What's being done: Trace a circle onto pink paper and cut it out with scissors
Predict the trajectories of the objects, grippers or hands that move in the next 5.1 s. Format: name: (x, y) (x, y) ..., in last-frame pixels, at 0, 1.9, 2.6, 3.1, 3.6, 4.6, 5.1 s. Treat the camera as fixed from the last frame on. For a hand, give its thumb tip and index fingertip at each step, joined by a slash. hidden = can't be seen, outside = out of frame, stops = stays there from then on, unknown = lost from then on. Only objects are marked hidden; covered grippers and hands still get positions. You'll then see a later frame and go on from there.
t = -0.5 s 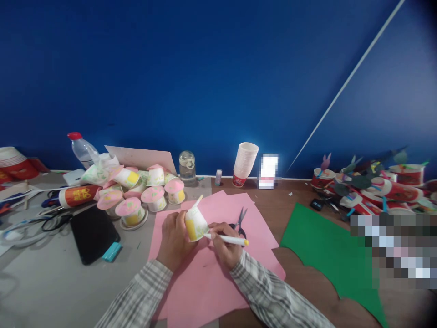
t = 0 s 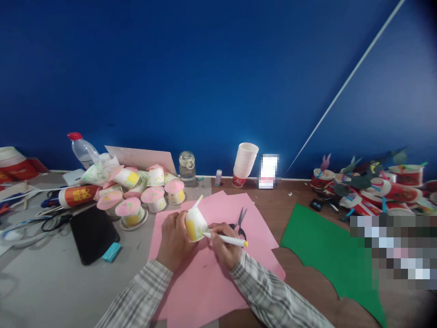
white marker with yellow end: (227, 239) (223, 230) (217, 238) (221, 242) (226, 233) stops
left hand: (198, 233)/(188, 212) (199, 236)/(188, 210) (206, 249)/(190, 209) (202, 237)/(192, 213) stops
right hand: (214, 233)/(210, 235) (217, 230)/(214, 216) (212, 232)/(206, 224) (211, 236)/(208, 225) (223, 228)/(210, 229) (214, 230)/(209, 234) (214, 230)/(208, 234)

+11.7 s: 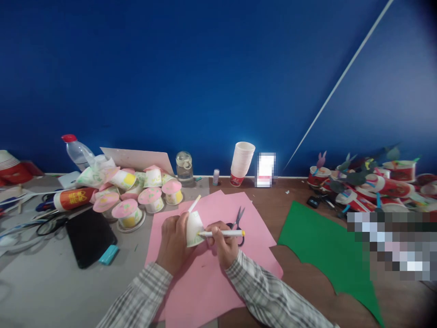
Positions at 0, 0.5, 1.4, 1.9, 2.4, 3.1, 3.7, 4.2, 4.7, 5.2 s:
right hand: (215, 227)/(208, 233) (214, 227)/(207, 234) (214, 224)/(210, 217) (210, 233)/(207, 221) (214, 235)/(205, 229) (213, 227)/(208, 234) (213, 229)/(207, 235) (214, 229)/(208, 235) (210, 234)/(203, 237) (211, 232)/(205, 238)

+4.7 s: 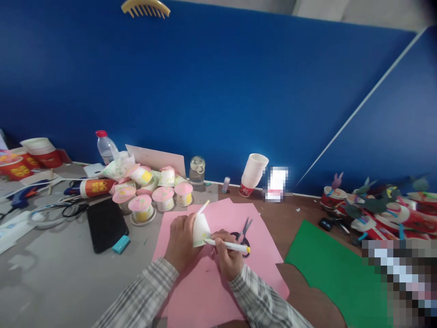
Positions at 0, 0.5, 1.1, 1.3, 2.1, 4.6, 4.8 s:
white marker with yellow end: (227, 245) (229, 244) (238, 237) (229, 238) (220, 241) (232, 238) (232, 238)
left hand: (203, 237)/(197, 215) (203, 236)/(197, 215) (204, 236)/(194, 212) (205, 237)/(192, 211) (211, 246)/(196, 212) (206, 239)/(196, 214) (207, 240)/(196, 214)
right hand: (218, 238)/(211, 240) (219, 237)/(212, 242) (231, 228)/(224, 221) (221, 234)/(220, 222) (216, 236)/(213, 224) (221, 232)/(218, 236) (222, 232)/(218, 236)

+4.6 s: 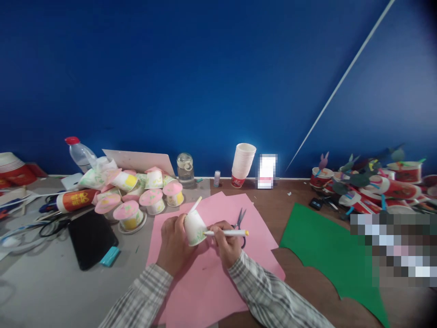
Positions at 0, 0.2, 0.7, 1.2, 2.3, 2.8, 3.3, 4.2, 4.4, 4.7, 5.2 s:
white marker with yellow end: (226, 232) (226, 233) (225, 235) (224, 236) (224, 235) (225, 234) (229, 229) (226, 237) stops
right hand: (214, 228)/(211, 233) (215, 228)/(211, 233) (214, 231)/(210, 234) (212, 232)/(209, 237) (211, 232)/(208, 236) (213, 231)/(210, 235) (221, 224)/(213, 224) unknown

